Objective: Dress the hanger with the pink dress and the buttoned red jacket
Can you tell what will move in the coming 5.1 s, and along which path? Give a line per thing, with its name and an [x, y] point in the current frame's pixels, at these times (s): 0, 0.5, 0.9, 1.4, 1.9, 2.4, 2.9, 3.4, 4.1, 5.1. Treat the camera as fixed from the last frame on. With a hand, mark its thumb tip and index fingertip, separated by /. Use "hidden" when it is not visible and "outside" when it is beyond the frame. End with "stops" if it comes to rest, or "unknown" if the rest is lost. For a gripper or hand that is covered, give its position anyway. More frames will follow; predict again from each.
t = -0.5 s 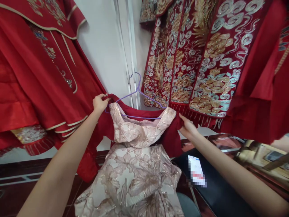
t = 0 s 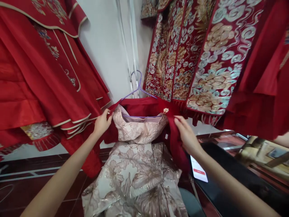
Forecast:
red buttoned jacket: [147, 110] [146, 120] [147, 122] [146, 126] stops
left hand: [113, 114]/[111, 112] [134, 121]/[134, 122] [136, 123]/[131, 121] [139, 119]/[138, 118] [140, 121]/[139, 119] [140, 120]/[140, 119] [139, 123]/[141, 120] [143, 134]/[147, 133] [126, 133]/[123, 129] [124, 130]/[125, 128]
right hand: [177, 118]/[173, 117] [135, 128]/[137, 131] [150, 121]/[154, 124] [143, 119]/[143, 117] [143, 117]/[140, 115] [142, 118]/[141, 116] [146, 130]/[147, 117] [135, 139]/[132, 135] [129, 130]/[127, 128] [127, 128]/[126, 127]

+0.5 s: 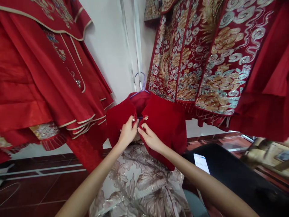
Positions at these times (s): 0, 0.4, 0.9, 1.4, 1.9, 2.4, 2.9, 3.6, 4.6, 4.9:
red buttoned jacket: [149, 121] [150, 122] [149, 126] stops
left hand: [137, 121]/[137, 122] [140, 123]/[135, 122] [143, 120]/[141, 118] [144, 121]/[143, 119] [143, 120]/[144, 120] [143, 123]/[144, 121] [146, 135]/[150, 133] [129, 133]/[127, 129] [128, 130]/[128, 128] [128, 130]/[130, 127]
right hand: [139, 128]/[141, 132] [154, 122]/[158, 125] [147, 119]/[147, 117] [147, 118]/[144, 116] [146, 118]/[145, 116] [150, 130]/[151, 118] [139, 139]/[136, 135] [132, 130]/[130, 128] [131, 128]/[129, 127] [132, 128]/[129, 127]

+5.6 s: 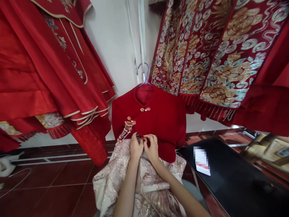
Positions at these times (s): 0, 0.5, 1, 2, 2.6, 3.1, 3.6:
left hand: [140, 139]/[139, 132] [134, 136]/[125, 129] [133, 134]/[126, 127] [135, 135]/[127, 126] [134, 133]/[128, 125] [134, 134]/[131, 127] [133, 135]/[131, 127]
right hand: [147, 141]/[144, 137] [145, 141]/[143, 137] [145, 142]/[143, 136] [138, 131]/[135, 129] [137, 131]/[134, 129] [137, 131]/[134, 130] [138, 132]/[135, 131]

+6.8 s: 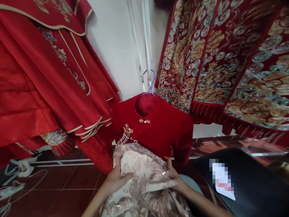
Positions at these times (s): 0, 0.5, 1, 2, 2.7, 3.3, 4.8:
pink floral brocade dress: [144, 184] [156, 195] [161, 194] outside stops
left hand: [131, 172]/[124, 156] [138, 184]/[137, 176] [174, 178]/[164, 169] [143, 153]/[143, 146] [144, 155]/[144, 153] [144, 154]/[143, 153] [142, 131]/[145, 131]

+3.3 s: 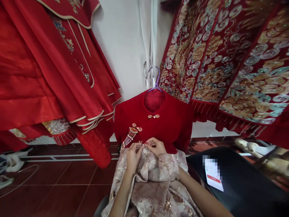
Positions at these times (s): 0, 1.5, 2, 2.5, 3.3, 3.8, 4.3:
red buttoned jacket: [154, 125] [157, 124] [158, 124] [159, 124] [161, 106] [159, 107] [161, 111]
left hand: [143, 146]/[142, 146] [142, 124]/[145, 125] [158, 118]/[157, 116] [154, 111]/[155, 112] [147, 119]/[137, 113] [139, 113]/[126, 103] unknown
right hand: [145, 143]/[146, 143] [151, 147]/[151, 144] [155, 146]/[156, 145] [166, 137]/[166, 133] [172, 112]/[185, 105] [171, 104]/[180, 103] [173, 104]/[185, 109]

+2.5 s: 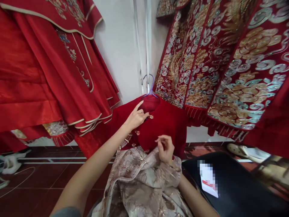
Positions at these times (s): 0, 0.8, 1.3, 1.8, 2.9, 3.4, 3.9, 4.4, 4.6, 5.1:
purple wire hanger: [150, 95] [150, 95] [150, 95] [150, 95] [158, 104] [149, 106] stops
pink floral brocade dress: [142, 187] [142, 187] [142, 187] [142, 187] [144, 168] [145, 178] [146, 175] [145, 169] stops
red buttoned jacket: [151, 128] [154, 111] [152, 112] [153, 115] [147, 130] stops
left hand: [148, 116]/[150, 117] [142, 123]/[133, 116] [135, 117]/[122, 107] unknown
right hand: [159, 141]/[159, 137] [165, 116]/[178, 110] [165, 108]/[175, 108] [166, 109]/[178, 114] [174, 129]/[172, 126] [186, 156]/[183, 152] [188, 154]/[187, 159] [196, 145]/[193, 140] [197, 136]/[192, 131] [187, 120]/[189, 105]

